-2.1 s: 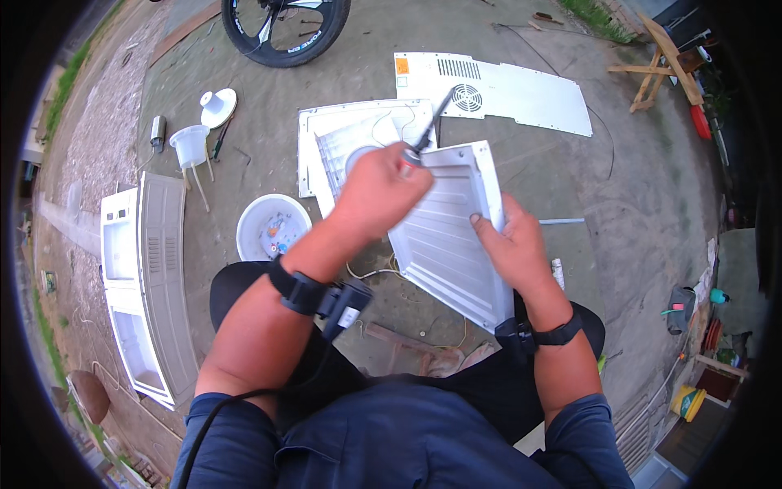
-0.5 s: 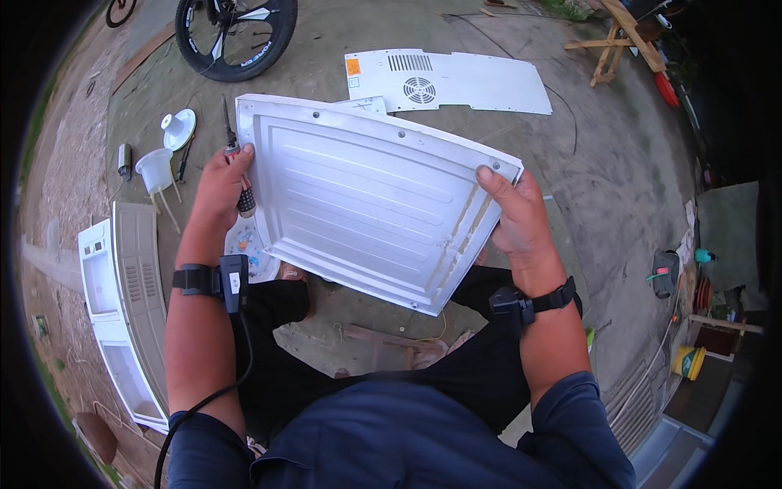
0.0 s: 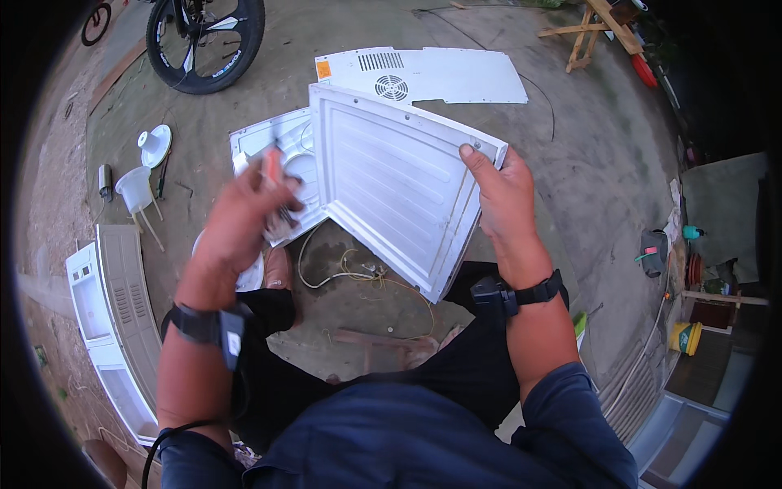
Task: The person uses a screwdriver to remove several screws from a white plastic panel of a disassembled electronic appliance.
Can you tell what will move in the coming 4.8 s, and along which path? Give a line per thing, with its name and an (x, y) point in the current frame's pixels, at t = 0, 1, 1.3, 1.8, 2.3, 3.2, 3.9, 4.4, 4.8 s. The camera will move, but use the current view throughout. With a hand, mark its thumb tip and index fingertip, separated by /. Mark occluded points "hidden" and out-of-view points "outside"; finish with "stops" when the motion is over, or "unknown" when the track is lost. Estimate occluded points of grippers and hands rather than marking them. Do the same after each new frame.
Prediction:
white ribbed plastic panel: (397, 181) (413, 183) (416, 184) (422, 186) (422, 189) (423, 188) (428, 189) stops
screwdriver with stars-and-stripes handle: (272, 169) (387, 193) (387, 194) (385, 190) (383, 199) (394, 178) (397, 182) (392, 187) (391, 188)
left hand: (290, 180)/(285, 160) (355, 237)/(377, 191) (355, 230)/(385, 191) (356, 223)/(379, 191) (365, 219)/(346, 181) (355, 215)/(340, 182) (361, 215)/(346, 188) (361, 211)/(346, 177) (367, 216)/(344, 179)
right hand: (465, 145)/(466, 138) (452, 156)/(461, 141) unknown

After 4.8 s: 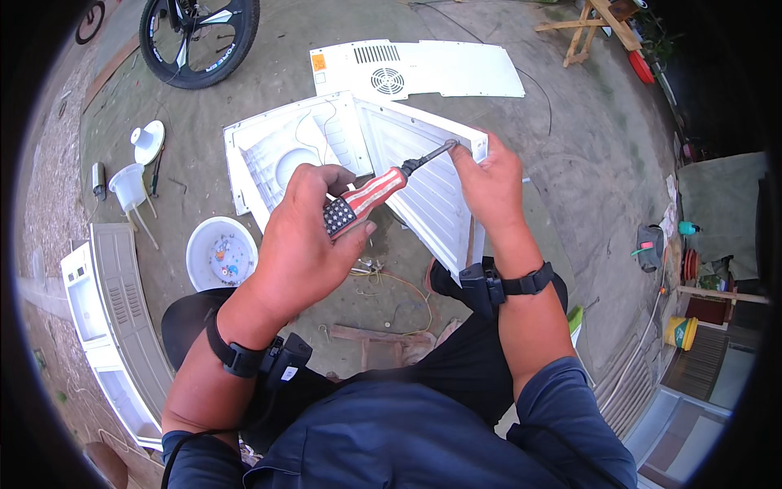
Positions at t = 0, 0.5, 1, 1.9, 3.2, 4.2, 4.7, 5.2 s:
white ribbed plastic panel: (428, 181) (422, 179) (408, 227) (387, 217) (316, 146) (392, 121) stops
screwdriver with stars-and-stripes handle: (390, 182) (386, 195) (370, 157) (303, 167) (181, 165) (389, 189) (388, 181) (383, 183)
left hand: (366, 212)/(342, 174) (367, 211)/(375, 206) (408, 179)/(382, 171) (318, 182)/(311, 173) (202, 157)/(203, 147) (352, 236)/(365, 191) (358, 223)/(369, 187) (353, 223)/(358, 186)
right hand: (453, 146)/(461, 132) (450, 147)/(458, 136) (412, 176)/(418, 154) (420, 176)/(428, 160) (438, 183)/(419, 161) (456, 153)/(451, 144) (447, 159)/(444, 149) (445, 162)/(444, 151)

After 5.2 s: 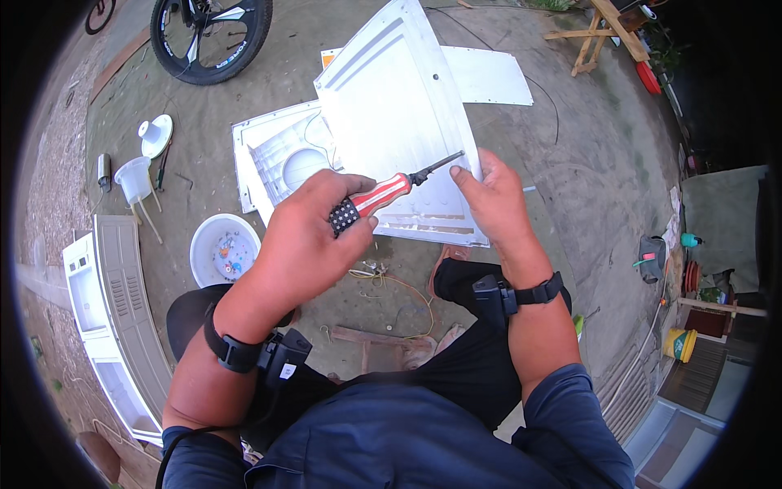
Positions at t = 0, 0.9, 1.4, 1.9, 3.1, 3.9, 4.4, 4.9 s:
white ribbed plastic panel: (398, 126) (413, 134) (412, 135) (412, 133) (410, 134) (353, 134) (326, 147) (367, 156)
screwdriver with stars-and-stripes handle: (395, 187) (402, 192) (402, 191) (402, 186) (403, 196) (401, 184) (403, 180) (264, 167)
left hand: (363, 225)/(369, 189) (380, 223)/(362, 195) (376, 217)/(360, 182) (379, 219)/(362, 172) (373, 212)/(368, 196) (410, 203)/(395, 186) (405, 193)/(391, 175) (267, 186)/(257, 177)
right hand: (455, 168)/(454, 157) (462, 171)/(465, 163) (461, 170)/(465, 163) (462, 168)/(466, 161) (462, 169)/(467, 161) (426, 190)/(430, 178) (409, 207)/(408, 193) (429, 187)/(423, 174)

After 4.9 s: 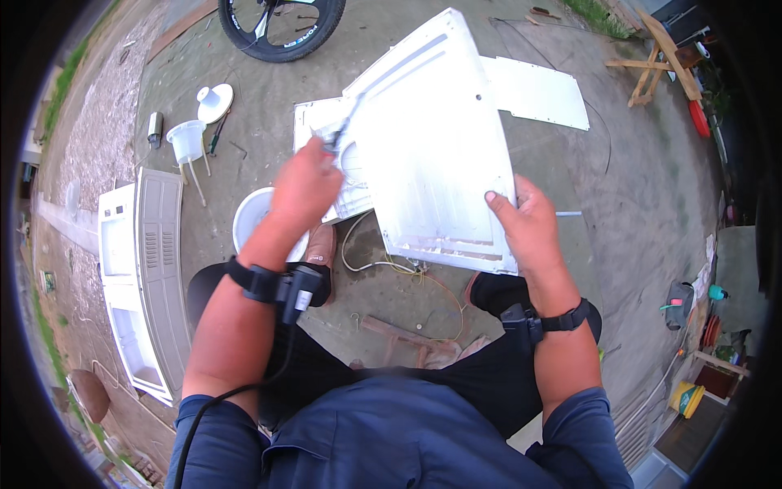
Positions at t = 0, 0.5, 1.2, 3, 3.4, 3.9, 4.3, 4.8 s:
white ribbed plastic panel: (434, 153) (424, 130) (420, 141) (474, 147) (476, 148) (477, 160) (482, 159) (486, 158)
screwdriver with stars-and-stripes handle: (330, 147) (279, 150) (286, 139) (471, 187) (464, 182) (460, 191) (474, 190) (476, 181)
left hand: (330, 166)/(320, 156) (297, 156)/(298, 148) (309, 140)/(313, 126) (431, 228)/(458, 182) (424, 219)/(446, 176) (441, 224)/(445, 185) (453, 228)/(454, 186) (448, 215)/(439, 171)
right hand: (489, 193)/(485, 179) (514, 193)/(511, 175) (511, 177)/(504, 153) (523, 173)/(525, 164) (520, 173)/(526, 167) (524, 183)/(530, 175) (528, 182)/(532, 174) (532, 180)/(533, 170)

